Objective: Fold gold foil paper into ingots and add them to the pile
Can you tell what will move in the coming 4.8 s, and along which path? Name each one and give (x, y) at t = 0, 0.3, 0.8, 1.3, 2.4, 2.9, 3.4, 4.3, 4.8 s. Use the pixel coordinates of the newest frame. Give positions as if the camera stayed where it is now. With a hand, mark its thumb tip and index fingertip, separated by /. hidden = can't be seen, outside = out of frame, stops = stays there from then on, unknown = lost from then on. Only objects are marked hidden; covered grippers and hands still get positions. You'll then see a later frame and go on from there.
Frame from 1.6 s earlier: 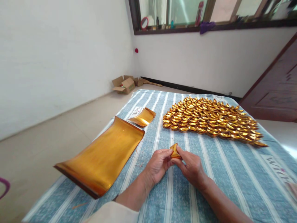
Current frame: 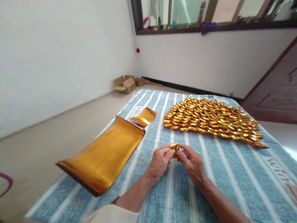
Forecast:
left hand: (176, 151)/(179, 158) (177, 152)/(180, 156) (175, 151)/(178, 153) (174, 152)/(178, 150) (178, 157)/(181, 153) (176, 154)/(179, 152) (177, 154)/(180, 151) (177, 152)/(178, 150) (176, 148)/(176, 147)
right hand: (178, 152)/(176, 147) (179, 150)/(177, 153) (179, 150)/(177, 154) (180, 151)/(179, 149) (181, 155)/(178, 159) (181, 155)/(177, 150) (183, 152)/(179, 148) (183, 153)/(179, 151) (182, 154)/(179, 145)

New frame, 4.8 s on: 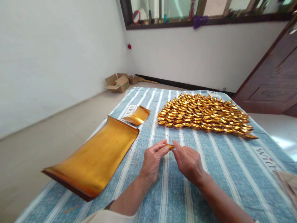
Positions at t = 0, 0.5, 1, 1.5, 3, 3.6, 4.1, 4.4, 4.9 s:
left hand: (169, 146)/(170, 144) (162, 144)/(167, 141) (168, 150)/(170, 142) (169, 155)/(169, 147) (169, 150)/(168, 150) (170, 152)/(169, 151) (169, 150)/(169, 149) (170, 151)/(168, 151) (170, 152)/(168, 152)
right hand: (176, 151)/(172, 143) (174, 151)/(172, 146) (173, 153)/(170, 148) (174, 154)/(171, 146) (174, 154)/(168, 151) (173, 155)/(168, 151) (173, 152)/(170, 151) (173, 153)/(171, 155) (173, 154)/(169, 152)

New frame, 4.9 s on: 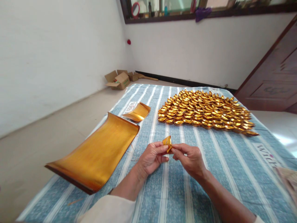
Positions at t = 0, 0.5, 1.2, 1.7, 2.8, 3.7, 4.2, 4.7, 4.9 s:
folded gold foil ingot: (168, 144) (169, 142) (170, 141) (169, 140) (169, 140) (170, 141) (171, 149) stops
left hand: (170, 148)/(168, 148) (170, 146)/(172, 144) (168, 146)/(170, 143) (170, 146)/(171, 142) (169, 144)/(170, 143) (167, 143)/(168, 142) (170, 147)/(171, 147) stops
right hand: (173, 150)/(168, 148) (174, 148)/(170, 145) (174, 148)/(171, 142) (175, 148)/(171, 142) (175, 148)/(169, 144) (177, 147)/(170, 145) (178, 149)/(173, 151) (177, 146)/(176, 151) (178, 147)/(176, 150)

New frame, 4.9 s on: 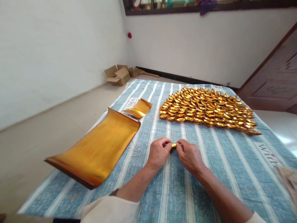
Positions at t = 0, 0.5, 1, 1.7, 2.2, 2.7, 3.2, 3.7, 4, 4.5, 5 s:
left hand: (171, 144)/(173, 144) (171, 144)/(174, 145) (171, 144)/(174, 146) (171, 144)/(174, 146) (170, 144)/(174, 146) (170, 139)/(173, 145) (169, 143)/(173, 144) (169, 143)/(173, 146) (169, 143)/(173, 146) (169, 143)/(173, 146) (168, 138)/(171, 143)

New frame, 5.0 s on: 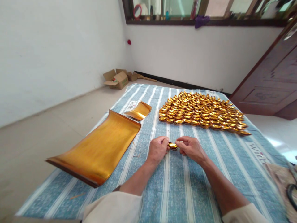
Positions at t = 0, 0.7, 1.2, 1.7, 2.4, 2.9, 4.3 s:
folded gold foil ingot: (173, 146) (173, 144) (174, 143) (174, 145) (173, 145) (173, 145) (176, 135)
right hand: (175, 142)/(175, 143) (176, 144)/(175, 146) (178, 140)/(176, 144) (177, 141)/(176, 143) (179, 145)/(176, 143) (180, 145)/(176, 146) (183, 137)/(181, 142)

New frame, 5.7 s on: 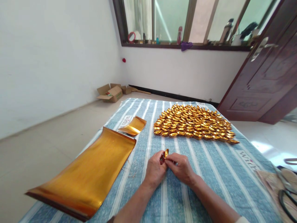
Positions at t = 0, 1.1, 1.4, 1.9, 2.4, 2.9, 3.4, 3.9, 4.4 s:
folded gold foil ingot: (165, 154) (166, 156) (167, 156) (165, 152) (156, 142) (157, 138) stops
left hand: (167, 161)/(168, 158) (167, 159)/(168, 155) (167, 158)/(168, 155) (164, 156)/(165, 151) (157, 153)/(154, 148) (158, 154)/(155, 149) (158, 154)/(157, 149) stops
right hand: (167, 160)/(164, 163) (170, 153)/(169, 154) (171, 152)/(170, 154) (169, 150)/(168, 152) (161, 141)/(159, 144) (161, 137)/(159, 139) (161, 138)/(161, 137) stops

